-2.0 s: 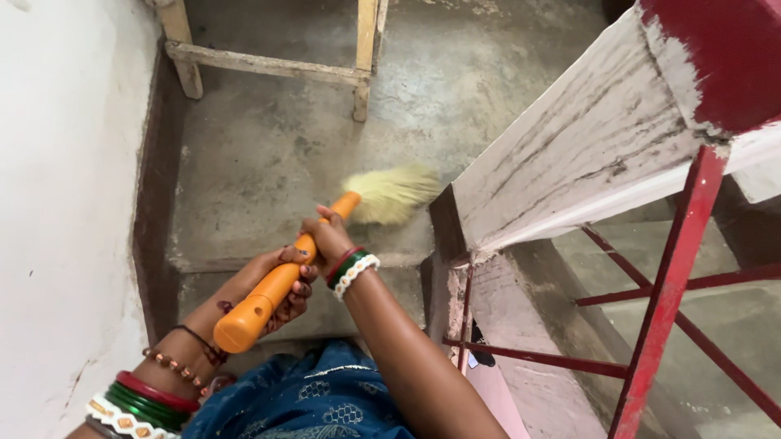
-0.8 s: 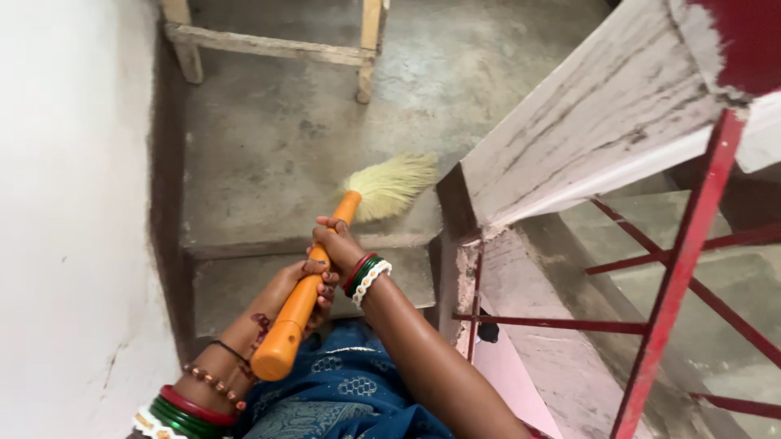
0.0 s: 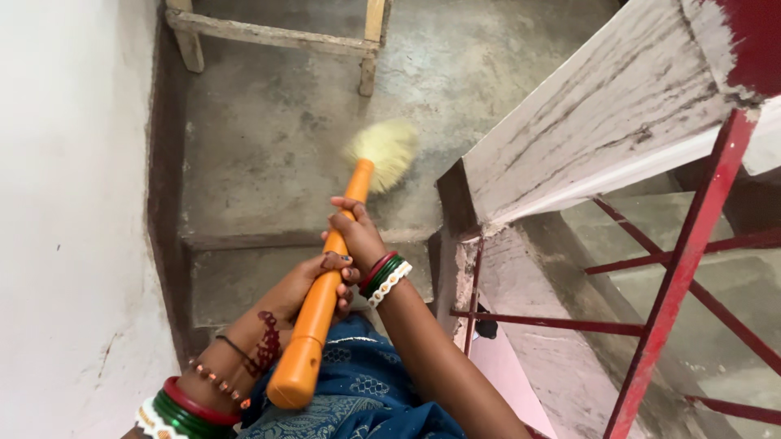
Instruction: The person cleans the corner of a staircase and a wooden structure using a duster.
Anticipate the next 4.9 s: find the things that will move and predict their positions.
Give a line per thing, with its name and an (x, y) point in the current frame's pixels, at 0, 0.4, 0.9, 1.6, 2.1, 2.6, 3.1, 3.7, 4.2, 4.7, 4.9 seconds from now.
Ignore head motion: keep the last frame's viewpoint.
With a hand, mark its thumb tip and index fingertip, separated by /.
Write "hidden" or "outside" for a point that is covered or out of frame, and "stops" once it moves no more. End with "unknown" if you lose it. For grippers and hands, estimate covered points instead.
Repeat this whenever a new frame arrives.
duster with orange handle and pale yellow bristles: (353, 201) (347, 219) (276, 192) (340, 217) (277, 189) (351, 197) (323, 209) (330, 189) (342, 221) (282, 177) (312, 176)
left hand: (350, 255)/(348, 265) (334, 266)/(327, 279) (303, 244)/(302, 258) (319, 259)/(315, 272) (292, 242)/(296, 255) (331, 249)/(339, 257) (313, 258)/(319, 268) (338, 239)/(336, 254) (332, 272)/(335, 278) (309, 229)/(310, 232) (330, 238)/(329, 244)
right hand: (332, 216)/(332, 200) (324, 236)/(326, 223) (274, 211)/(266, 194) (319, 233)/(323, 219) (271, 211)/(268, 189) (329, 213)/(330, 196) (306, 227)/(303, 213) (318, 201)/(344, 173) (323, 231)/(334, 230) (274, 188)/(277, 186) (300, 188)/(304, 184)

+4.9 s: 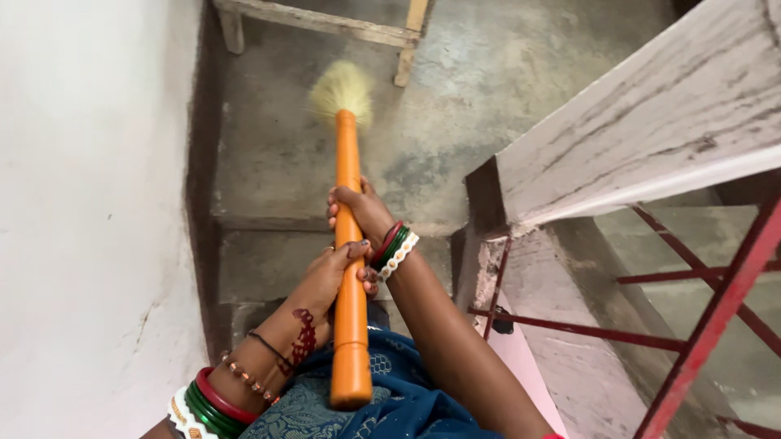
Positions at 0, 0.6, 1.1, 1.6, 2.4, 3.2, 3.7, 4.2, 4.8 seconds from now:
duster with orange handle and pale yellow bristles: (348, 179) (362, 228) (328, 197) (401, 227) (357, 192) (341, 220) (382, 197) (380, 221) (368, 203)
left hand: (365, 243)/(363, 249) (355, 275)/(357, 284) (349, 256)/(350, 270) (387, 268)/(386, 280) (381, 253)/(381, 262) (361, 263)/(366, 271) (392, 255)/(393, 262) (378, 265)/(381, 274) (385, 264)/(383, 269)
right hand: (333, 190)/(337, 186) (345, 236)/(350, 234) (315, 209)/(320, 202) (380, 231)/(388, 234) (345, 206)/(346, 197) (328, 228)/(331, 225) (368, 206)/(376, 193) (362, 230)/(369, 226) (355, 218)/(364, 199)

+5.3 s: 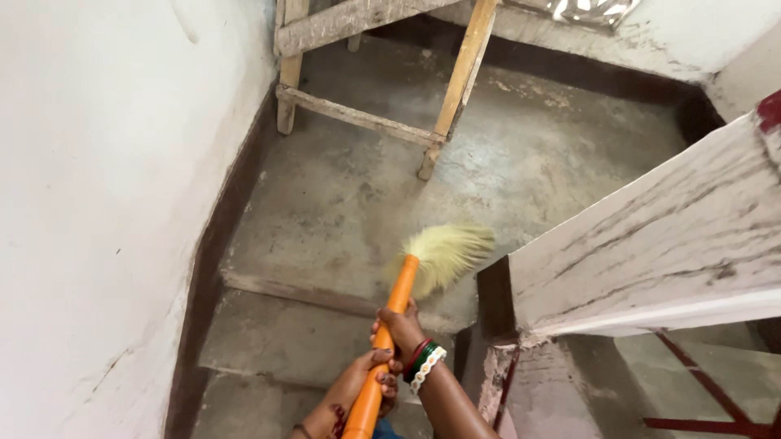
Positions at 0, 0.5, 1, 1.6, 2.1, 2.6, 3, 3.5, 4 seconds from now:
duster with orange handle and pale yellow bristles: (398, 301) (315, 332) (394, 389) (306, 387) (371, 411) (325, 397) (357, 386) (374, 427) (292, 403)
left hand: (390, 352)/(388, 367) (345, 408)/(343, 409) outside outside outside outside outside outside outside
right hand: (382, 310)/(394, 305) (309, 350)/(324, 308) (373, 396)/(402, 367) (299, 399)/(323, 350) (349, 421)/(373, 385) (309, 415)/(320, 372) (338, 403)/(347, 361) outside/(358, 410) (281, 420)/(282, 382)

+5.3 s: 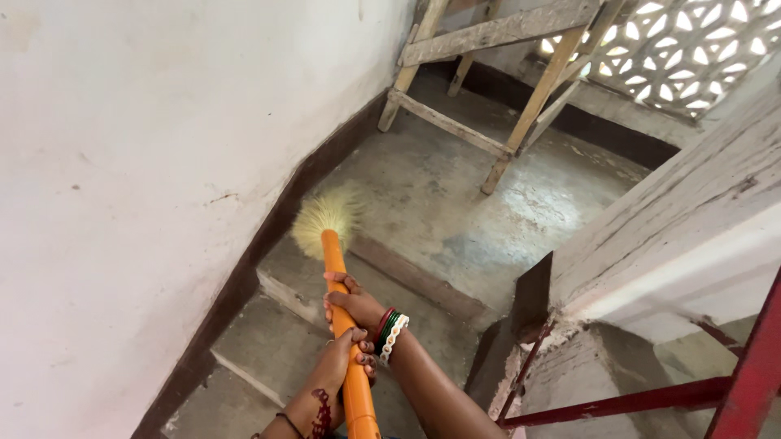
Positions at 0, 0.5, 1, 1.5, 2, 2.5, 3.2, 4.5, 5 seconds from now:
duster with orange handle and pale yellow bristles: (336, 277) (398, 299) (380, 297) (388, 289) (375, 332) (313, 345) (293, 379) (279, 373) (304, 393)
left hand: (365, 330)/(360, 343) (396, 356)/(388, 368) (382, 347)/(381, 359) (382, 356)/(380, 365) (351, 386)/(348, 406) (325, 420)/outside (284, 433)/outside (273, 429)/outside outside
right hand: (326, 297)/(325, 277) (379, 315)/(384, 295) (364, 314)/(366, 297) (366, 308)/(370, 289) (349, 347)/(355, 329) (297, 375)/(296, 349) (272, 392)/(274, 366) (257, 392)/(258, 369) (264, 435)/(265, 402)

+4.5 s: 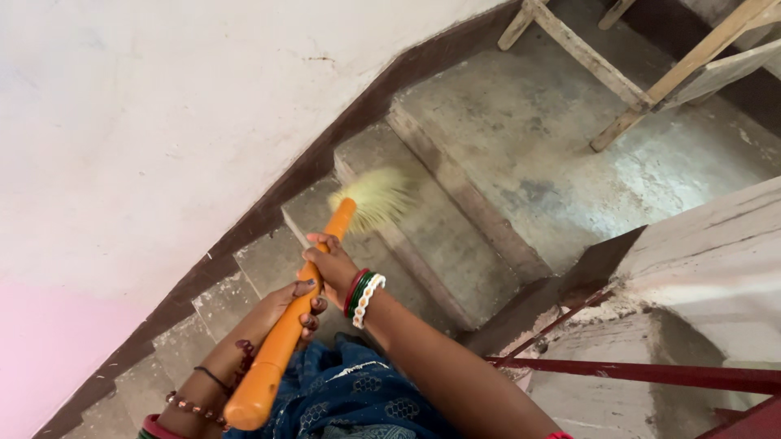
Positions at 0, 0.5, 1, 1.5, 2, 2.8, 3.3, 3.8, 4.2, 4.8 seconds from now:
duster with orange handle and pale yellow bristles: (327, 243) (344, 260) (350, 253) (318, 224) (348, 257) (328, 225) (336, 239) (319, 214) (353, 259) (329, 216)
left hand: (310, 283)/(312, 295) (266, 310)/(262, 325) (313, 293)/(307, 313) (301, 278)/(297, 291) (307, 292)/(303, 313) (280, 274)/(274, 293) (310, 280)/(310, 296) (301, 265)/(300, 280) (288, 295)/(280, 312) (318, 274)/(319, 279)
right hand: (306, 252)/(311, 236) (302, 277)/(310, 256) (323, 261)/(327, 250) (299, 236)/(300, 223) (322, 261)/(329, 249) (301, 239)/(307, 221) (309, 251)/(314, 240) (308, 225)/(317, 215) (333, 252)/(318, 265) (311, 218)/(309, 229)

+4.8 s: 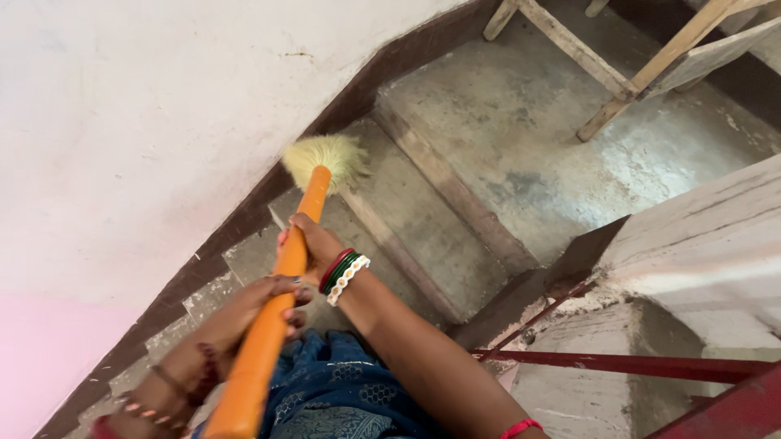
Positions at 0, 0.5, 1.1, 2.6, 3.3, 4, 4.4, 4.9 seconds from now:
duster with orange handle and pale yellow bristles: (306, 216) (367, 268) (315, 214) (319, 233) (283, 221) (334, 260) (366, 256) (319, 255)
left hand: (292, 276)/(295, 281) (281, 272)/(269, 298) (275, 265)/(273, 282) (268, 298)/(275, 313) (289, 270)/(298, 271) (278, 311)/(298, 314) (310, 308)/(335, 294) (280, 309)/(292, 312)
right hand: (291, 219)/(288, 230) (348, 254)/(334, 261) (298, 213)/(293, 222) (302, 233)/(296, 244) (272, 225)/(270, 240) (316, 259)/(307, 270) (355, 253)/(343, 262) (306, 256)/(300, 266)

